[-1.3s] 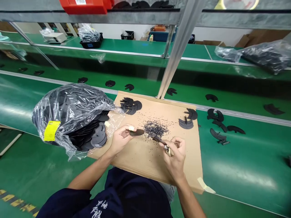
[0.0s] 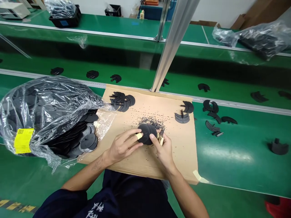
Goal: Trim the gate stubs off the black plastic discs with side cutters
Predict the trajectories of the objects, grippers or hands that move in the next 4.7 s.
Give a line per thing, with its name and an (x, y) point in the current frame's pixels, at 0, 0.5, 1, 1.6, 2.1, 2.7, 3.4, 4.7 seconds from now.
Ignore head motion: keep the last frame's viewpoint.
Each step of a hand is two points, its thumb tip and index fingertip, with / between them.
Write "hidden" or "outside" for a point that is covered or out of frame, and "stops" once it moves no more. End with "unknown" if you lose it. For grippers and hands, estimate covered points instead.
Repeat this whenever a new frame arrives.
side cutters with cream handles: (161, 137) (162, 138) (160, 143) (158, 151) (158, 152) (158, 151) (158, 149) (142, 161)
black ribbed plastic disc: (148, 133) (149, 136) (147, 146) (144, 146) (144, 147) (143, 149) (142, 146) (144, 141)
black flat plastic disc: (145, 134) (145, 136) (146, 146) (143, 146) (142, 148) (142, 150) (142, 147) (141, 142)
left hand: (141, 141)/(143, 136) (141, 146)/(143, 137) (138, 147)/(144, 148) (144, 150)/(147, 142) (145, 151)/(146, 145) (146, 151)/(146, 145) (145, 144)/(146, 141) (144, 140)/(143, 131)

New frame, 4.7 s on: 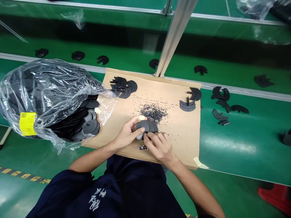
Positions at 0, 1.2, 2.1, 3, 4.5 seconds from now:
side cutters with cream handles: (145, 147) (164, 139) (165, 143) (159, 149) (161, 142)
black ribbed plastic disc: (147, 128) (146, 134) (146, 138) (141, 141) (145, 142)
black flat plastic disc: (144, 129) (145, 134) (145, 138) (140, 141) (144, 142)
left hand: (147, 126)/(146, 119) (147, 136)/(149, 127) (149, 142)/(153, 131) (145, 142)/(149, 136) (138, 137)/(147, 135)
right hand: (149, 136)/(143, 135) (152, 134)/(152, 134) (151, 138)/(154, 139) (156, 148)/(154, 142) (163, 138)/(157, 133)

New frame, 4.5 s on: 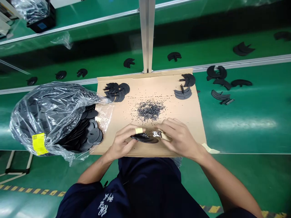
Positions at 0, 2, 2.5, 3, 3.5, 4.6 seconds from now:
side cutters with cream handles: (161, 135) hidden (164, 134) (165, 126) (165, 126) (168, 129)
black ribbed plastic disc: (145, 138) (88, 68) (100, 69) (115, 71) (125, 64) hidden
black flat plastic disc: (144, 138) (88, 68) (100, 69) (115, 71) (125, 64) hidden
left hand: (138, 135)/(145, 131) (95, 64)/(92, 66) unknown

